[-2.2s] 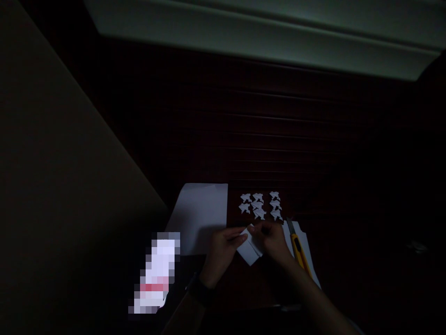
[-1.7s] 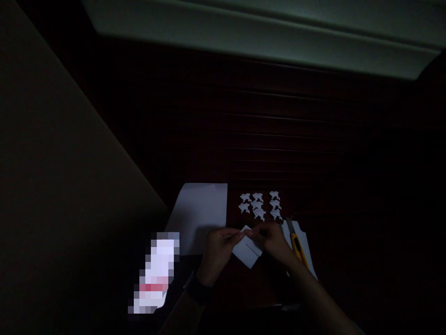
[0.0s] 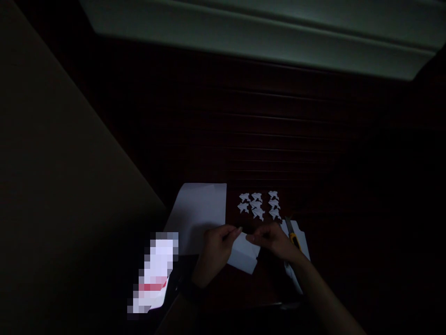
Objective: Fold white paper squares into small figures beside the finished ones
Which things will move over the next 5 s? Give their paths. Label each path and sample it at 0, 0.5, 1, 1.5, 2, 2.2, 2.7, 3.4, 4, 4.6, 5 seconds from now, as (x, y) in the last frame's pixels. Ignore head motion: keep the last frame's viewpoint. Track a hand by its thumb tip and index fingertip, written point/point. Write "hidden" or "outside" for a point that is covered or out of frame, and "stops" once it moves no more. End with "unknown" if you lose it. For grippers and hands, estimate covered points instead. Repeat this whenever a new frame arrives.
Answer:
small creased white paper: (244, 254) (226, 236) (246, 256) (234, 234) (246, 245) (250, 242) (245, 232) (245, 237) (244, 233) (243, 239) (230, 220)
left hand: (242, 231)/(243, 238) (221, 221)/(223, 226) (244, 233)/(245, 242) (227, 220)/(229, 226) (241, 232)/(245, 233) (241, 232)/(245, 233) (241, 231)/(242, 236) (234, 234)/(239, 229) (241, 235)/(241, 227) (241, 232)/(240, 238) (222, 220)/(223, 217)
right hand: (251, 238)/(256, 248) (269, 226)/(268, 238) (251, 240)/(247, 243) (259, 225)/(255, 214) (251, 225)/(250, 233) (256, 223)/(254, 230) (256, 221)/(252, 222) (256, 232)/(250, 228) (249, 236)/(248, 220) (251, 231)/(252, 237) (260, 226)/(261, 207)

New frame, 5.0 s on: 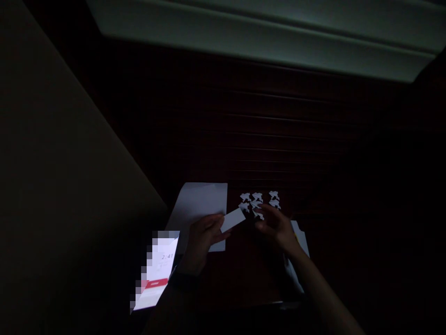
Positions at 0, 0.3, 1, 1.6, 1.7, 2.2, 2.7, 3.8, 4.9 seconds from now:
small creased white paper: (232, 220) (243, 228) (246, 227) (244, 228) (245, 229) (246, 233) (233, 225) (237, 245) (235, 250)
left hand: (223, 219)/(225, 216) (234, 224)/(236, 220) (241, 226)/(242, 229) (241, 234)/(242, 220) (242, 236)/(243, 219) (240, 238)/(240, 228) unknown
right hand: (262, 225)/(262, 206) (249, 236)/(246, 219) (254, 222)/(250, 219) (251, 230)/(250, 213) (252, 225)/(251, 212) (264, 215)/(262, 219) (255, 224)/(254, 228) (255, 237)/(251, 234) (262, 231)/(253, 223)

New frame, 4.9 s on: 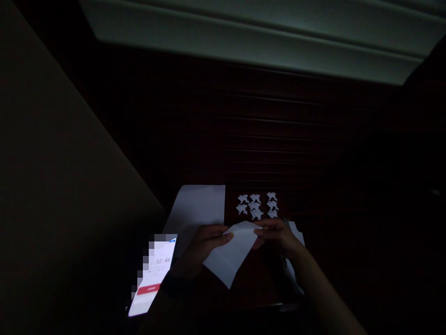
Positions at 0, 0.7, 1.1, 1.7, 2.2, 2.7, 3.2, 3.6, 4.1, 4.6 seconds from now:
small creased white paper: (232, 252) (232, 254) (231, 260) (234, 234) (242, 241) (253, 246) (261, 250) (258, 247) (247, 240) (242, 240)
left hand: (233, 235)/(237, 235) (234, 236)/(237, 231) (239, 240)/(240, 240) (226, 222)/(231, 221) (237, 228)/(235, 216) (233, 230)/(236, 232) (233, 235)/(239, 229) (228, 226)/(232, 219) (236, 228)/(233, 228) (236, 226)/(229, 218)
right hand: (258, 233)/(250, 225) (258, 233)/(252, 230) (246, 235)/(246, 238) (251, 228)/(248, 221) (246, 233)/(246, 238) (256, 240)/(251, 239) (262, 237)/(253, 228) (260, 233)/(253, 230) (250, 231)/(246, 223) (248, 229)/(244, 227)

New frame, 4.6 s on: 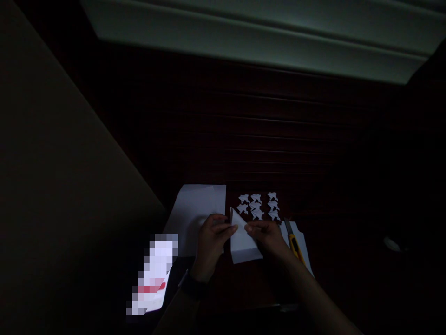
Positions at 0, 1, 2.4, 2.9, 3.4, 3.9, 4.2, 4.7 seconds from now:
small creased white paper: (243, 240) (236, 251) (237, 247) stops
left hand: (236, 226)/(230, 218) (238, 232)/(242, 226) (237, 234)/(241, 229) (242, 234)/(242, 227) (240, 233)/(241, 228) (242, 234)/(244, 232) stops
right hand: (249, 229)/(245, 227) (247, 230)/(246, 216) (249, 229)/(249, 229) (248, 227)/(249, 227) (254, 227)/(254, 223) (254, 227)/(254, 223) (255, 226)/(255, 221) (256, 226)/(256, 225)

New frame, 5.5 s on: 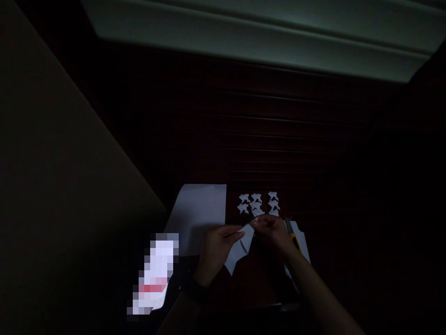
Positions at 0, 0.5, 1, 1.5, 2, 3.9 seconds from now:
small creased white paper: (240, 247) (241, 248) (241, 250) (250, 266) (246, 258) (233, 256)
left hand: (243, 233)/(243, 228) (244, 233)/(242, 229) (246, 235)/(243, 232) (253, 245)/(251, 246) (247, 240)/(244, 239) (230, 225)/(225, 237)
right hand: (255, 224)/(255, 225) (253, 224)/(254, 231) (256, 223)/(258, 224) (252, 228)/(255, 231) (250, 232)/(254, 240) (248, 236)/(243, 235)

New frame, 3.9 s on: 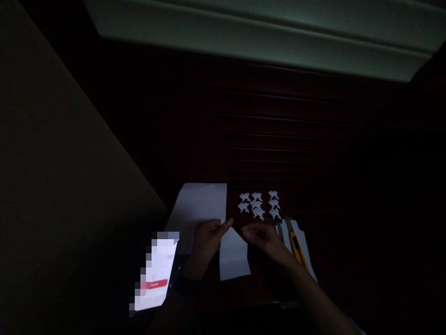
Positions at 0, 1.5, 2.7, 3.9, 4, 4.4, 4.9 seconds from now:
small creased white paper: (233, 254) (261, 259) (247, 234) (237, 221) (238, 231) (242, 229) (244, 220)
left hand: (231, 223)/(226, 236) (245, 248)/(248, 257) (241, 232)/(243, 226) (237, 224)/(230, 211) (234, 224)/(222, 204) (233, 227)/(234, 229) (240, 229)/(243, 224)
right hand: (248, 234)/(244, 233) (256, 250)/(260, 255) (252, 235)/(248, 217) (250, 227)/(249, 229) (249, 235)/(253, 237) (261, 223)/(262, 227) (251, 231)/(251, 224)

